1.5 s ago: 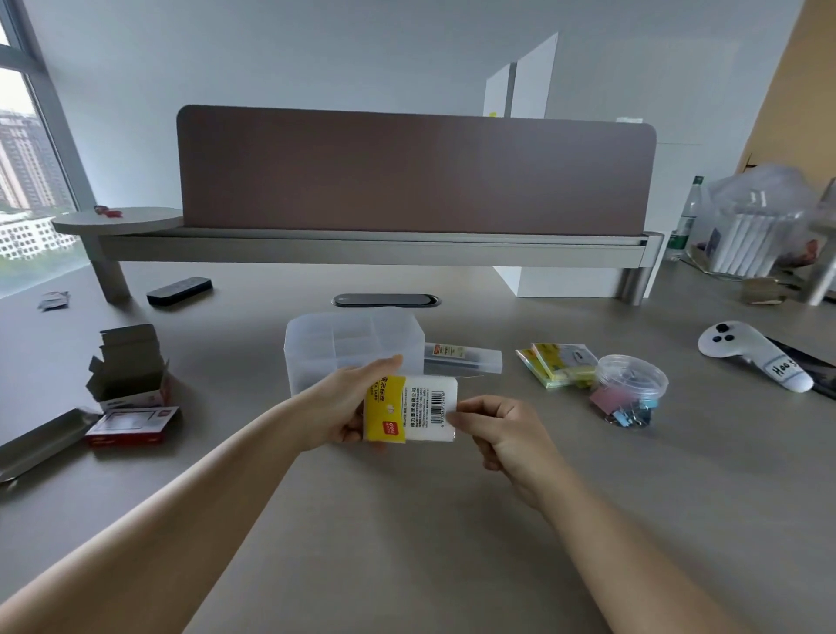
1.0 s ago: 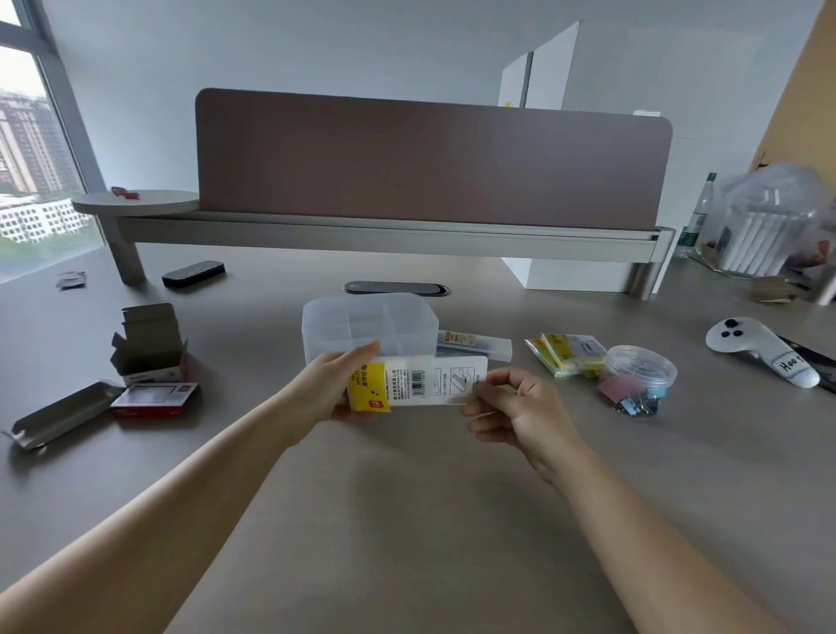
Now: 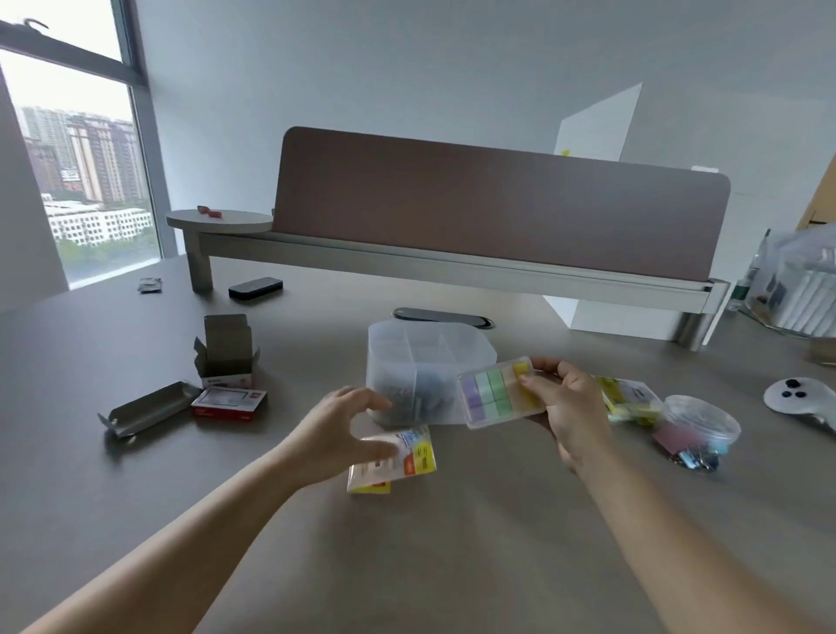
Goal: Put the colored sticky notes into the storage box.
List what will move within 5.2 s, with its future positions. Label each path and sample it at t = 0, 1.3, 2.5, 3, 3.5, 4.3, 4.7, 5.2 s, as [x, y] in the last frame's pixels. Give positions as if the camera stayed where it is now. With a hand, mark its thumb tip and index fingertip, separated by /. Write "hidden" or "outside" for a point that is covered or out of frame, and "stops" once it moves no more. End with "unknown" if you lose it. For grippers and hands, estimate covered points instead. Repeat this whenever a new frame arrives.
narrow clear wrapper with yellow header: [395, 457] [392, 464] [353, 424] [263, 410] [246, 427] stops
sheet of multicolored index tabs: [500, 393] [471, 347] [467, 360] stops
square sticky note packet with yellow header: [617, 399] [617, 399] [617, 399] [617, 399] [617, 399] [585, 413] [518, 445] [493, 470]
left hand: [394, 443]/[393, 400] [405, 359]/[402, 355] [357, 449]/[343, 394] [304, 436]/[277, 373] [526, 495]/[520, 434] [528, 473]/[515, 406] [492, 424]/[498, 418] [478, 424]/[486, 417]
right hand: [518, 370]/[520, 361] [461, 336]/[465, 332] [456, 461]/[462, 428] [453, 465]/[461, 433] [576, 439]/[582, 405] [616, 410]/[604, 383] [553, 423]/[550, 412] [510, 411]/[499, 397]

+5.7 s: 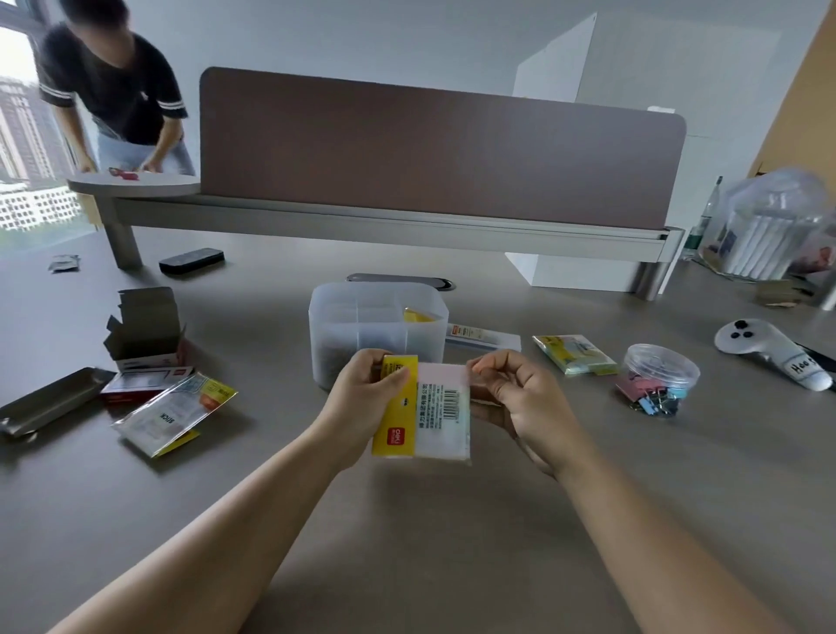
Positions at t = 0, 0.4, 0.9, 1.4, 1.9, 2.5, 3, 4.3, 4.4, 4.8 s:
square sticky note packet with yellow header: [423, 409] [420, 405] [415, 394] [405, 393] [420, 396] [369, 365] [309, 336] [337, 290] [337, 288] [348, 283]
pink and green sticky note strips: hidden hidden hidden hidden hidden hidden [373, 307] [424, 298] [422, 304] [414, 293]
left hand: [405, 364]/[406, 360] [402, 355]/[396, 341] [393, 347]/[395, 327] [387, 349]/[388, 340] [401, 357]/[402, 343] [342, 320]/[341, 311] [278, 296]/[278, 289] [312, 253]/[307, 252] [312, 252]/[308, 249] [326, 246]/[324, 245]
right hand: [474, 367]/[472, 373] [458, 377]/[465, 384] [460, 389]/[481, 361] [470, 386]/[457, 385] [449, 364]/[450, 379] [397, 337]/[400, 340] [382, 293]/[381, 301] [423, 272]/[423, 268] [418, 279]/[421, 273] [391, 256]/[391, 256]

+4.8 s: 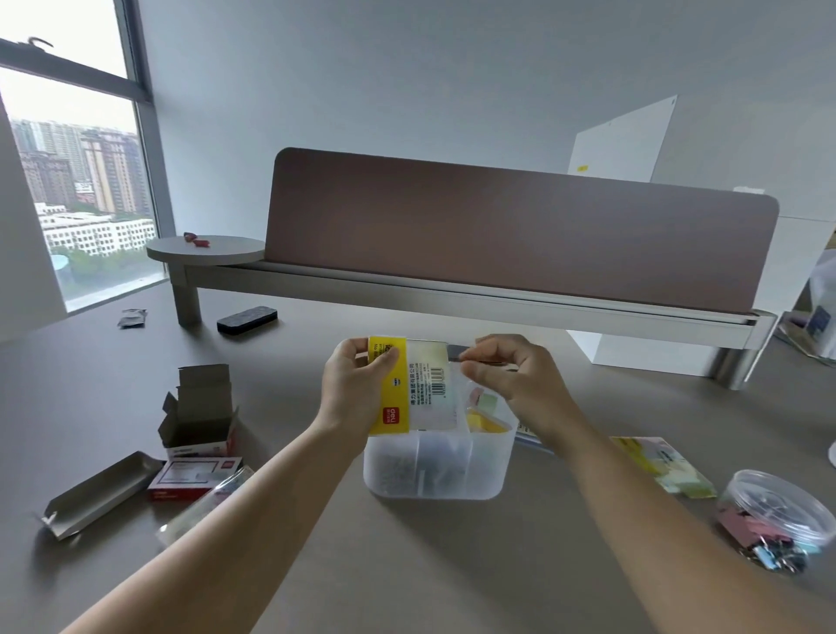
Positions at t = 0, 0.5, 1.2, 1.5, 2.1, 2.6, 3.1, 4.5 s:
square sticky note packet with yellow header: [411, 386] [416, 379] [408, 356] [388, 360] [370, 360] [371, 362] [342, 382] [221, 531]
teal sticky note strips: hidden hidden [475, 357] [490, 357] [483, 357] [494, 375] [469, 392] [469, 392]
left hand: [390, 341]/[387, 339] [389, 334]/[392, 339] [395, 341]/[391, 332] [376, 345]/[368, 336] [357, 345]/[350, 339] [358, 347]/[351, 340] [330, 369]/[322, 357] outside/[468, 521]
right hand: [460, 359]/[461, 360] [442, 389]/[433, 385] [483, 351]/[482, 357] [505, 340]/[502, 342] [501, 335]/[493, 333] [501, 357]/[503, 362] [475, 376]/[480, 348] [613, 506]/[641, 458]

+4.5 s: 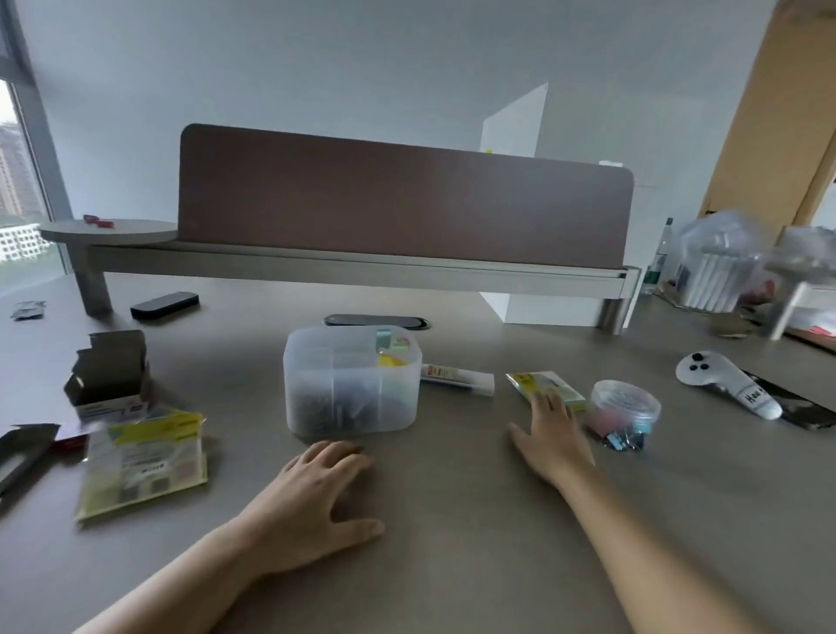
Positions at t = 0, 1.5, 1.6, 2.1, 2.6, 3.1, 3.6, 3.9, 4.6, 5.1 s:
square sticky note packet with yellow header: [546, 388] [367, 450] [370, 472] [370, 484] [370, 478] [365, 471] [359, 454] [357, 450] [351, 456] [350, 449]
left hand: [388, 540]/[382, 440] [363, 438]/[362, 439] [368, 445]/[355, 448] [363, 452]/[383, 421] [359, 446]/[362, 426] [347, 431]/[354, 420] [337, 419]/[343, 407] [332, 418]/[343, 407] [334, 416]/[335, 412] [333, 407]/[335, 406]
right hand: [506, 418]/[528, 380] [380, 435]/[396, 377] [370, 440]/[374, 397] [369, 420]/[393, 433] [383, 403]/[385, 419] [395, 394]/[403, 403] [393, 411]/[400, 422] [410, 411]/[410, 418] [398, 409]/[383, 417] [378, 401]/[383, 409]

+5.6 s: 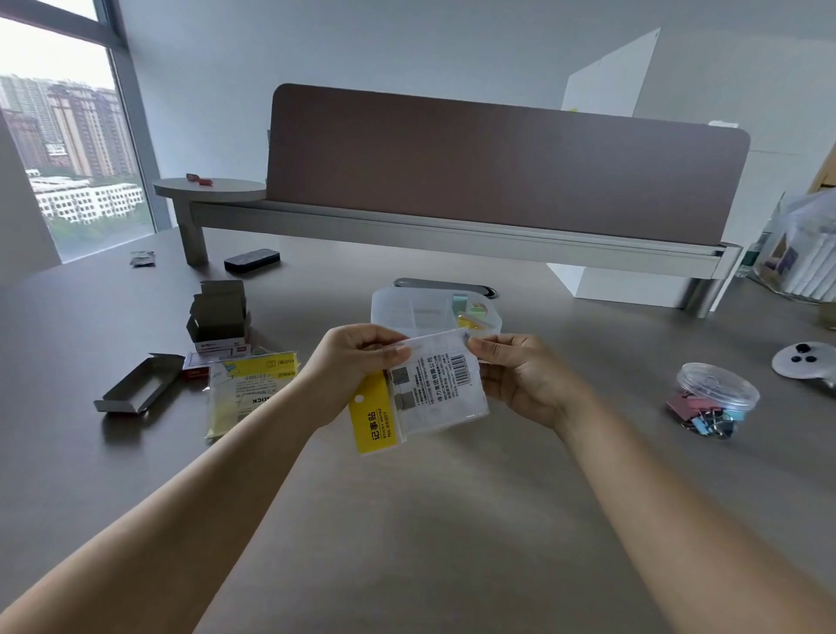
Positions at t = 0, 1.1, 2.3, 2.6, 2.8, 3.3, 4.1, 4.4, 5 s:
square sticky note packet with yellow header: [421, 388] [420, 362] [384, 335] [382, 334] [382, 331] [385, 331] [387, 338] [399, 335] [416, 317]
sticky note strips with white printed backing: hidden [480, 323] [468, 284] [470, 285] [474, 288] [469, 300] hidden hidden hidden
yellow sticky note strips with white backing: hidden hidden [406, 300] [406, 299] [405, 297] [408, 296] [410, 299] [420, 297] [436, 280]
left hand: [406, 352]/[415, 345] [406, 328]/[410, 323] [373, 302]/[375, 301] [372, 302]/[375, 301] [372, 300]/[373, 297] [375, 298]/[376, 297] [375, 303]/[377, 299] [385, 300]/[386, 297] [396, 279]/[398, 274]
right hand: [459, 340]/[449, 347] [468, 308]/[478, 320] [475, 266]/[491, 270] [477, 269]/[490, 271] [482, 269]/[491, 272] [460, 280]/[468, 271] [459, 294]/[451, 298] [447, 293]/[452, 290] [447, 311]/[442, 301]

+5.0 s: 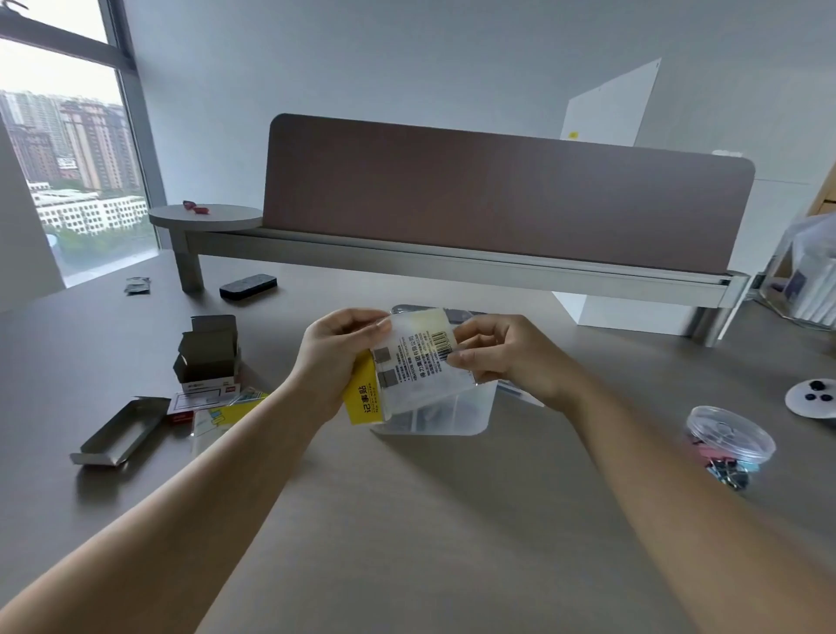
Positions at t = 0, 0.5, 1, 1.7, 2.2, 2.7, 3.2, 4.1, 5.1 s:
square sticky note packet with yellow header: [410, 365] [415, 340] [416, 337] [408, 332] [407, 316] [397, 312] [376, 304] [374, 299] [358, 302]
yellow sticky note strips with white backing: [431, 325] [451, 315] [468, 335] [472, 332] [470, 316] [477, 307] [495, 294] [482, 309] [479, 289]
left hand: [389, 325]/[391, 320] [414, 352]/[416, 334] [410, 346]/[414, 320] [402, 340]/[402, 323] [400, 324]/[401, 307] [396, 318]/[394, 302] [378, 313]/[373, 295] [371, 310]/[366, 297] [362, 314]/[356, 299]
right hand: [443, 359]/[437, 348] [474, 331]/[466, 319] [467, 327]/[471, 338] [482, 325]/[486, 332] [480, 308]/[483, 318] [491, 303]/[505, 300] [511, 282]/[525, 282] [496, 297]/[495, 292] [482, 278]/[487, 275]

